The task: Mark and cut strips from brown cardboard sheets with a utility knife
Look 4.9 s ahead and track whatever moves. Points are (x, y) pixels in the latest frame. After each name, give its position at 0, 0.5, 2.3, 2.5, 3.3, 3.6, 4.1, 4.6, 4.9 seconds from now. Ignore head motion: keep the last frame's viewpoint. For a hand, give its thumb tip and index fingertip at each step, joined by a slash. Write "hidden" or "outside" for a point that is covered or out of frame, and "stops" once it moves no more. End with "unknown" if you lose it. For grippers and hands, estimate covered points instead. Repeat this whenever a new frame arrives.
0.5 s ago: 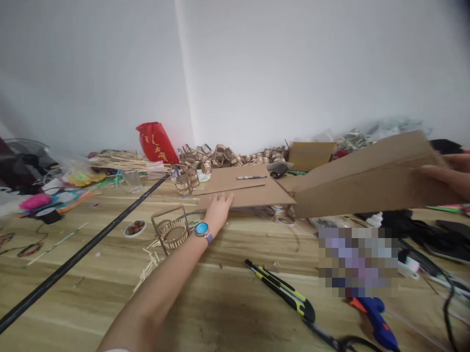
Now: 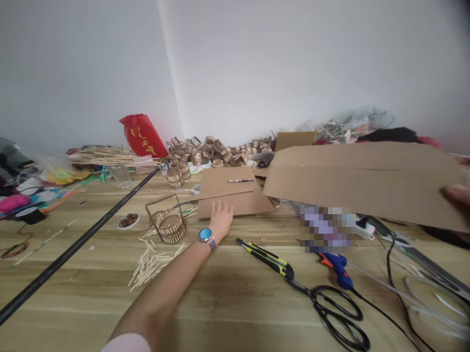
brown cardboard sheet with rounded flap: hidden (258, 215) (226, 254) (227, 251) (246, 253) (243, 250) stops
yellow and black utility knife: (267, 258) (258, 276) (151, 306) stops
large black scissors: (323, 303) (323, 303) hidden (382, 307) stops
narrow cardboard strip: (226, 194) (226, 194) (226, 194) (226, 194) (226, 194) (226, 194) (221, 196) (226, 192) (225, 218)
left hand: (230, 219)/(235, 210) (250, 279)/(250, 274) (213, 291)/(230, 281) (208, 294)/(219, 274) (217, 298)/(221, 274) (215, 297)/(219, 273) (239, 300)/(238, 279) (224, 293)/(237, 278) (220, 294)/(232, 280)

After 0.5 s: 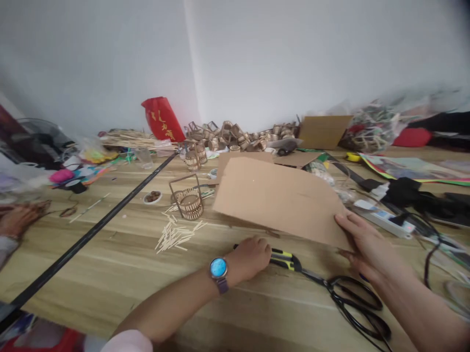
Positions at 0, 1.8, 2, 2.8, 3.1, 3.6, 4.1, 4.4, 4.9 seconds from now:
brown cardboard sheet with rounded flap: (279, 198) (242, 234) (243, 231) (262, 235) (260, 232) stops
yellow and black utility knife: (273, 257) (177, 266) (177, 266) (177, 266) (177, 266) (177, 266) (177, 266) (177, 266) (175, 271)
large black scissors: (342, 293) hidden (416, 301) stops
narrow cardboard strip: (244, 179) (244, 179) (244, 179) (244, 179) (244, 179) (238, 180) (243, 178) (242, 202) (249, 250)
left hand: (264, 259)/(264, 254) (228, 264)/(244, 258) (223, 267)/(233, 251) (232, 270)/(236, 251) (229, 270)/(234, 250) (252, 276)/(252, 258) (238, 268)/(251, 257) (234, 268)/(246, 258) (192, 294)/(210, 266)

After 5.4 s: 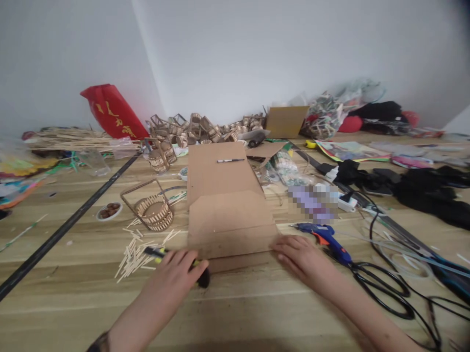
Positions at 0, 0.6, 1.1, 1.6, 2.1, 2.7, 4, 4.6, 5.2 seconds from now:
yellow and black utility knife: (178, 264) (214, 216) stops
narrow cardboard strip: (236, 262) (248, 259) (248, 259) (248, 259) (248, 259) (242, 253) (242, 257) stops
black and white pen: (231, 160) (231, 160) (231, 160) (230, 162) (277, 213) (286, 253) (295, 256) stops
left hand: (182, 275)/(205, 265) (227, 253)/(235, 238) (235, 276)/(236, 245) (235, 251)/(236, 246) (238, 273)/(237, 246) (208, 264)/(213, 255) (191, 267)/(205, 258) stops
right hand: (279, 255)/(269, 251) (288, 271)/(281, 273) (243, 191)/(243, 184) (229, 165)/(231, 161) (266, 205)/(263, 210) (280, 249)/(275, 248) (290, 251)/(282, 251) stops

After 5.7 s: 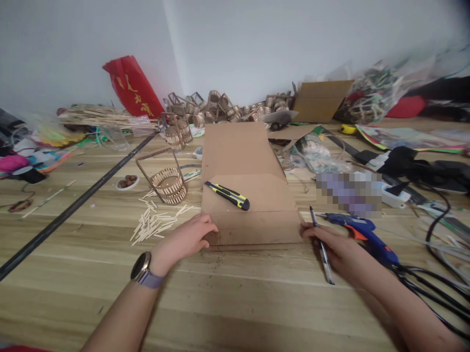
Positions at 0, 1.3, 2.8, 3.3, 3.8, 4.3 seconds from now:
right hand: (316, 241)/(302, 238) (315, 241)/(305, 241) stops

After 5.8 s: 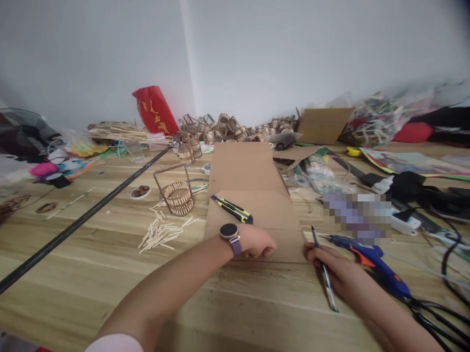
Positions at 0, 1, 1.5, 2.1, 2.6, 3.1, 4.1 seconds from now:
black and white pen: (324, 269) (387, 260) (326, 268) (353, 282) (322, 272) (323, 274) (333, 275)
right hand: (315, 264)/(310, 268) (389, 251)/(360, 249) (296, 266)/(296, 269) (319, 260)/(309, 258) (301, 257)/(296, 256) (300, 256)/(295, 257) (312, 258)/(303, 256)

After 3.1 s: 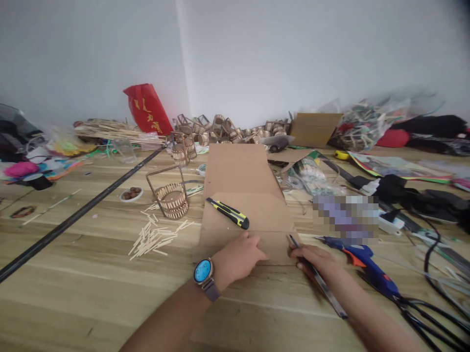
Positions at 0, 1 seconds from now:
right hand: (295, 259)/(289, 260) (307, 260)/(297, 259)

